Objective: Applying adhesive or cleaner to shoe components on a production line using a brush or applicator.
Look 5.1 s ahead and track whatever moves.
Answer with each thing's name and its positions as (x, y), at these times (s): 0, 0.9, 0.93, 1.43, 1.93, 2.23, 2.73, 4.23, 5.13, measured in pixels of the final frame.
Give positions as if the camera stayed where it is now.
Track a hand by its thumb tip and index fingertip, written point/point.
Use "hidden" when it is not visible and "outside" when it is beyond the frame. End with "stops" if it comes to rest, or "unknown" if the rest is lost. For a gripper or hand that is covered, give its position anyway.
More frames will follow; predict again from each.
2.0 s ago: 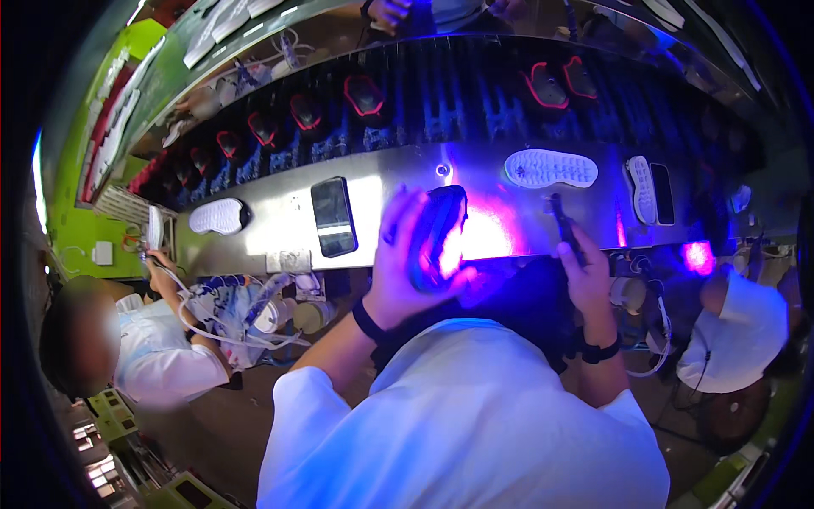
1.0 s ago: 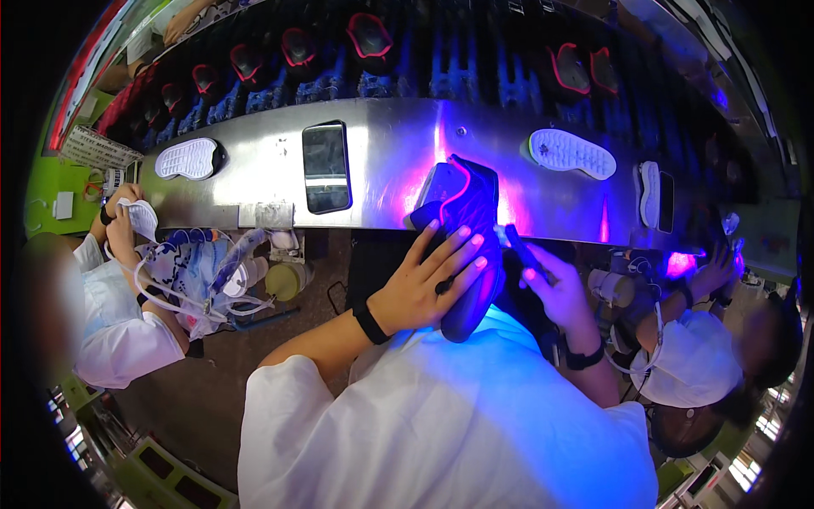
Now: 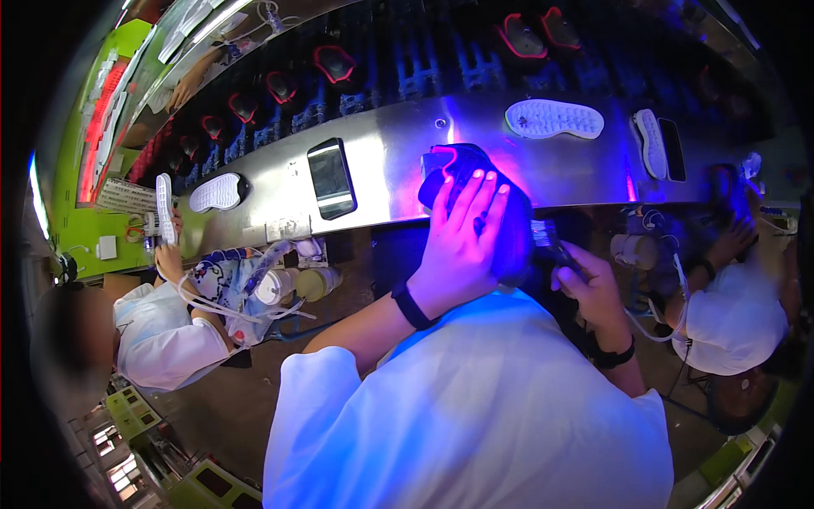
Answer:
black shoe upper with red collar: (481, 210) (519, 141) (517, 137) (496, 112) (507, 162) (518, 166) (533, 172) (531, 162) (505, 134)
black applicator brush with hose: (560, 252) (606, 192) (604, 187) (568, 148) (582, 131) (594, 142) (585, 157) (637, 185) (613, 137)
left hand: (502, 251)/(504, 188) (546, 175)/(520, 95) (543, 167)/(517, 89) (474, 161)/(466, 77) (505, 230)/(495, 126) (527, 229)/(519, 140) (539, 181)/(529, 151) (498, 126)/(520, 140) (465, 103)/(497, 116)
right hand: (557, 274)/(551, 243) (599, 214)/(603, 181) (599, 210)/(602, 178) (563, 166)/(562, 144) (584, 158)/(574, 121) (598, 168)/(588, 132) (590, 178)/(586, 149) (640, 207)/(635, 170) (630, 162)/(615, 123)

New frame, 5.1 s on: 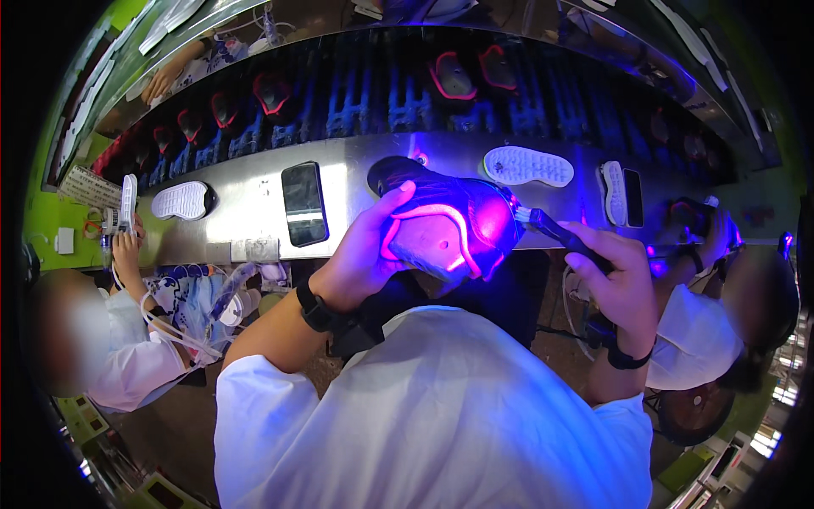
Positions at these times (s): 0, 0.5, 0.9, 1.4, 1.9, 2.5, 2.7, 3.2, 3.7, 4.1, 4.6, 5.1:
black shoe upper with red collar: (448, 219) (470, 212) (474, 222) (475, 233) (470, 193) (451, 154) (357, 105) hidden hidden hidden hidden hidden
black shoe upper with red collar: (497, 69) (497, 69) (497, 69) (497, 69) (497, 69) (497, 69) (497, 69) (497, 69) (497, 69) (497, 69) (508, 77) (541, 206)
black applicator brush with hose: (560, 234) (564, 210) (561, 215) (552, 233) (553, 163) (556, 216) (571, 212) (581, 222) (566, 203) (572, 210) (572, 225) (564, 209)
left hand: (410, 184)/(444, 193) (423, 204)/(477, 235) (453, 219)/(516, 272) (436, 197)/(473, 211) (471, 228)/(461, 155) (462, 147)/(436, 124) (376, 77)/(366, 79) (403, 49)/(389, 45) (420, 31)/(405, 21) unknown
right hand: (570, 261)/(565, 222) (582, 238)/(579, 201) (578, 239)/(572, 203) (543, 238)/(543, 210) (556, 191)/(561, 150) (556, 232)/(558, 207) (569, 237)/(576, 211) (578, 248)/(587, 226) (560, 228)/(567, 205) (567, 234)/(571, 219) (564, 247)/(568, 234) (557, 226)/(559, 207)

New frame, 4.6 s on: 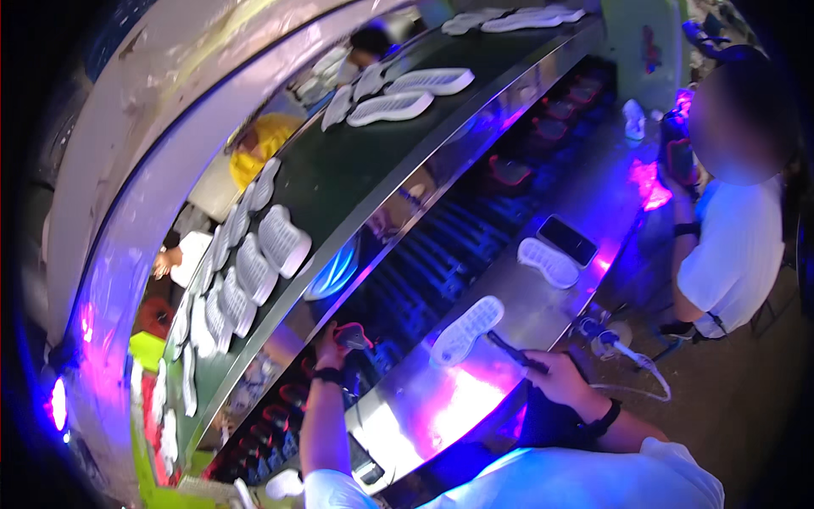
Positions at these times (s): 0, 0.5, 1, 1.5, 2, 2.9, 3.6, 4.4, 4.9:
black shoe upper with red collar: (352, 338) (378, 414) (451, 445) (453, 444) (454, 442) (460, 427) (469, 415) (466, 399) (463, 394)
black applicator brush with hose: (515, 352) (487, 358) (462, 386) (479, 403) (492, 416) (526, 412) (548, 409) (545, 392) (537, 391)
left hand: (330, 336)/(338, 333) (406, 424)/(360, 404) (467, 474)/(438, 457) (459, 474)/(444, 457) (471, 470)/(446, 450) (496, 447)/(448, 422) (493, 422)/(455, 401) (499, 406)/(438, 382) (499, 400)/(436, 378)
right hand: (524, 375)/(522, 359) (492, 375)/(485, 358) (470, 396)/(466, 381) (488, 413)/(482, 400) (504, 429)/(496, 416) (537, 424)/(527, 410) (558, 424)/(549, 408) (553, 411)/(551, 388) (547, 409)/(541, 387)

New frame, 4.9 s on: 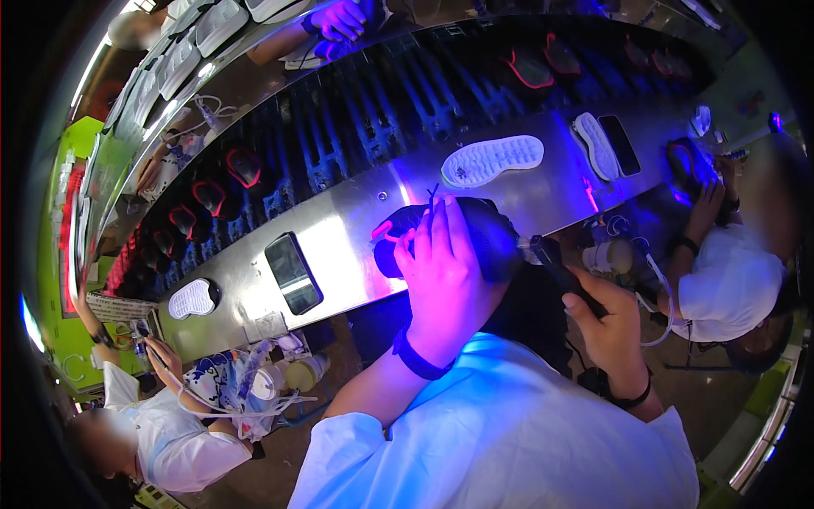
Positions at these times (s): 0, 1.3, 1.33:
black shoe upper with red collar: (455, 239) (404, 209) (407, 211)
black applicator brush with hose: (561, 271) (493, 177) (492, 172)
left hand: (505, 264)/(449, 196) (425, 258)/(384, 185) (429, 266)/(388, 192)
right hand: (565, 299)/(568, 268) (504, 196)/(495, 173) (505, 192)/(495, 167)

